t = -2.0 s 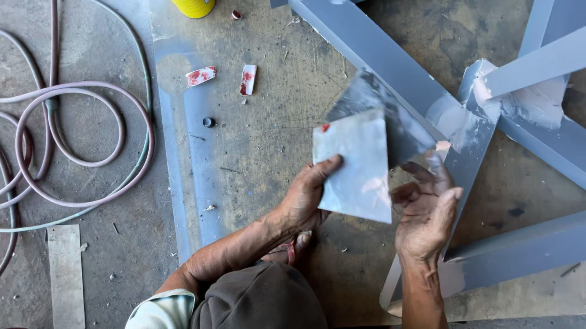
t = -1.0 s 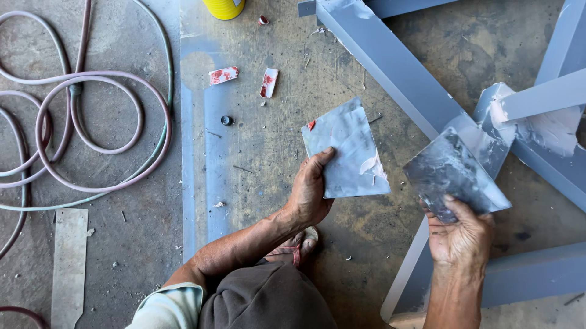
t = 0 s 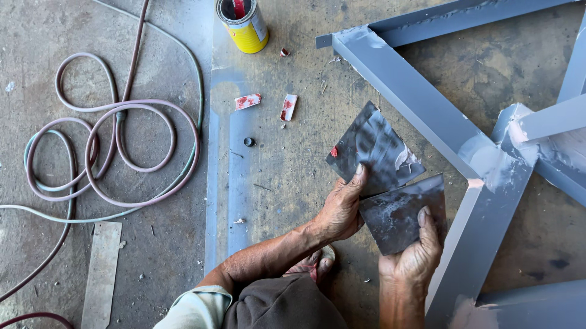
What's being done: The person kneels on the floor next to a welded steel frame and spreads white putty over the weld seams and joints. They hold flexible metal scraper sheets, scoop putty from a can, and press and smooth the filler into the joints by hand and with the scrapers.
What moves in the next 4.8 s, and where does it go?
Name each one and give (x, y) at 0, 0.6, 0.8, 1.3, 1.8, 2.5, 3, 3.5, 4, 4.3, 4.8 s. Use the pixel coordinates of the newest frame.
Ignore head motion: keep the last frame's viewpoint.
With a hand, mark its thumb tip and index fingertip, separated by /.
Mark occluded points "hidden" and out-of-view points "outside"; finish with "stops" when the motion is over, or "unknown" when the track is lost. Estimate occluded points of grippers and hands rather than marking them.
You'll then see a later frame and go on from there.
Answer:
small metal scraper sheet with red dab: (374, 152) (377, 182) (381, 187) (384, 186) (384, 191) (388, 194) (390, 184) (386, 174) (383, 178) (395, 193) (394, 192)
large metal scraper sheet with purple stain: (405, 215) (425, 220) (427, 219) (430, 221) (414, 224) (420, 222) (408, 244) (409, 235) (490, 225) (473, 210) (438, 214)
left hand: (361, 166)/(385, 162) (372, 201)/(394, 194) (373, 208)/(392, 204) (371, 201)/(384, 203) (373, 199)/(373, 220) (373, 197)/(379, 215) (367, 177)/(374, 200) (361, 168)/(375, 184) (367, 167)/(380, 171) (387, 189)/(393, 192) (386, 191)/(390, 188)
right hand: (425, 212)/(433, 193) (441, 215)/(457, 211) (442, 211)/(457, 211) (440, 210)/(453, 206) (418, 216)/(433, 208) (429, 215)/(442, 210) (407, 230)/(413, 230) (412, 225)/(418, 224) (504, 226)/(505, 207) (476, 218)/(478, 201) (421, 223)/(427, 209)

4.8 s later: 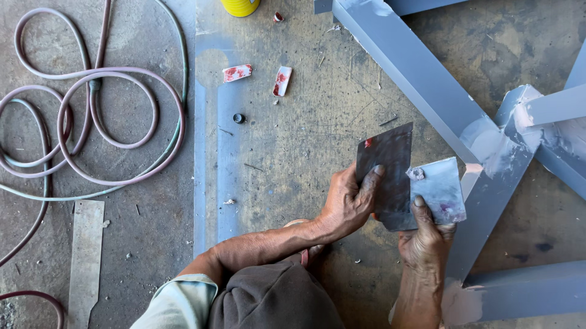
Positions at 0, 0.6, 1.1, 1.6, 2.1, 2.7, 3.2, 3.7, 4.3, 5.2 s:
small metal scraper sheet with red dab: (385, 170) (387, 164) (376, 166) (365, 156) (396, 208) (415, 215) (417, 209) (402, 203) (403, 157) (355, 136)
large metal scraper sheet with purple stain: (428, 194) (392, 227) (439, 196) (391, 226) (414, 211) (464, 227) (447, 236) (415, 225) (363, 243) (376, 176)
left hand: (378, 170)/(382, 166) (377, 162)/(383, 169) (368, 165)/(375, 164) (355, 153)/(364, 148) (386, 198)/(392, 202) (401, 199)/(410, 204) (400, 194)/(406, 197) (391, 194)/(397, 190) (390, 161)/(403, 159) (351, 144)/(357, 140)
right hand: (411, 203)/(418, 189) (398, 210)/(393, 202) (426, 203)/(448, 182) (399, 212)/(388, 204) (401, 206)/(384, 187) (406, 206)/(401, 187) (422, 240)/(413, 221) (399, 202)/(387, 182) (402, 210)/(400, 189) (369, 187)/(370, 175)

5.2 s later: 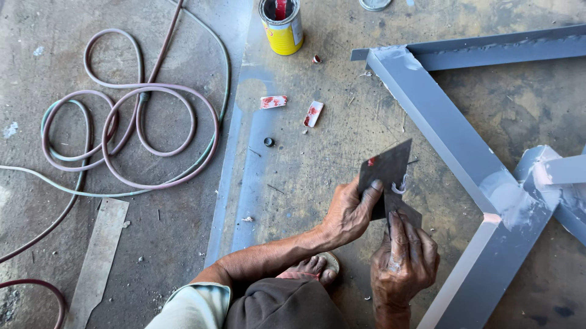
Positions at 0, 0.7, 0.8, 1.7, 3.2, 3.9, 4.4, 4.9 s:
small metal scraper sheet with red dab: (385, 175) (394, 241) (393, 240) (373, 275) (417, 311) (365, 314) (366, 315) (359, 310)
large metal scraper sheet with purple stain: (401, 216) (425, 218) (428, 217) (401, 267) (482, 293) outside outside outside
left hand: (380, 183)/(385, 180) (386, 234)/(394, 238) (384, 231)/(391, 237) (365, 273)/(361, 270) (405, 293)/(405, 294) (365, 294)/(366, 307) (366, 294)/(365, 307) (356, 288)/(355, 302)
right hand: (393, 225)/(396, 214) (461, 238)/(442, 224) (461, 239)/(441, 221) (419, 261)/(412, 252) outside outside outside outside

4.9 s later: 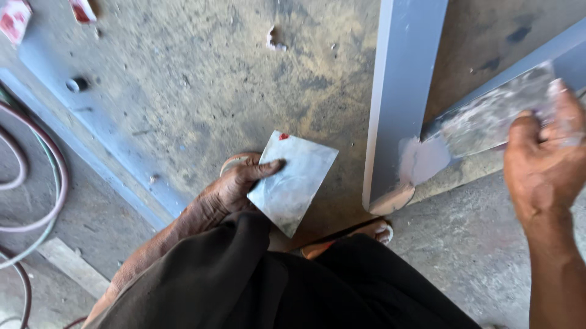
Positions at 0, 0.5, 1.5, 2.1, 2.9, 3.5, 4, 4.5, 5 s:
small metal scraper sheet with red dab: (292, 180) (278, 175) (331, 176) (298, 158) (281, 152) (287, 150) (228, 168) (198, 173) (250, 182)
large metal scraper sheet with purple stain: (496, 111) (534, 105) (420, 97) (339, 83) (321, 76) (333, 74) (263, 99) (229, 105) (295, 120)
left hand: (276, 164)/(287, 175) (264, 156)/(282, 155) (305, 165)/(321, 161) (277, 134)/(293, 132) (258, 132)/(278, 129) (254, 134)/(283, 129) (199, 147)/(218, 133) (169, 151)/(188, 140) (223, 167)/(235, 142)
right hand: (514, 119)/(537, 96) (543, 134)/(543, 120) (462, 129)/(473, 113) (454, 145)/(462, 106) (475, 159)/(475, 151) (399, 168)/(417, 121) (466, 186)/(463, 176) (443, 187)/(446, 155) (443, 195)/(435, 170)

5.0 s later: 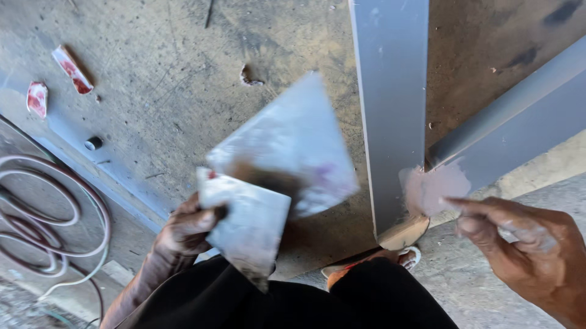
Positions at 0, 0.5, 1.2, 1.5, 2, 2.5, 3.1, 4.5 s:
small metal scraper sheet with red dab: (245, 224) (319, 260) (224, 199) (222, 200) (252, 203) (255, 221) (249, 219) (74, 210)
large metal scraper sheet with purple stain: (288, 151) (372, 219) (254, 116) (253, 129) (319, 153) (305, 185) (310, 180) outside
left hand: (213, 216)/(231, 181) (297, 253)/(307, 242) (189, 199)/(215, 179) (186, 206)/(211, 185) (209, 204)/(234, 191) (204, 216)/(232, 217) (203, 224)/(226, 218) (16, 214)/(66, 181)
right hand: (463, 235)/(452, 203) (460, 234)/(459, 230) (542, 225)/(526, 236) (434, 259)/(442, 244) (353, 296)/(354, 275) (438, 266)/(452, 271) (481, 259)/(479, 278) (83, 311)/outside

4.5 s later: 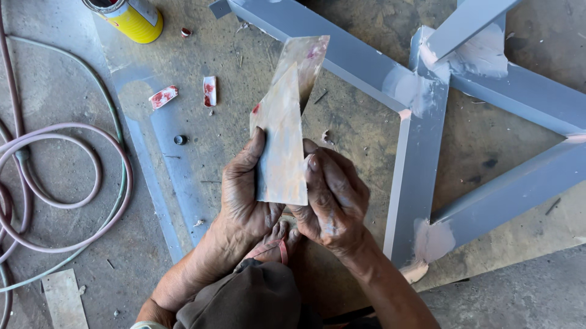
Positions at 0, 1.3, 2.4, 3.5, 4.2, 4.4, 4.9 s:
small metal scraper sheet with red dab: (279, 146) (298, 133) (335, 192) (337, 232) (336, 234) (335, 232) (322, 192)
large metal scraper sheet with purple stain: (300, 69) (317, 67) (362, 144) (464, 105) (461, 104) (461, 105) (348, 120)
left hand: (252, 134)/(287, 130) (282, 125)/(304, 125) (325, 185)/(325, 201) (330, 209)/(329, 221) (327, 215)/(315, 223) (329, 210)/(324, 220) (304, 184)/(317, 188)
right hand: (284, 194)/(307, 160) (315, 169)/(326, 151) (382, 147)/(379, 149) (465, 111)/(477, 102) (462, 107)/(472, 99) (459, 109)/(470, 100) (366, 122)/(361, 123)

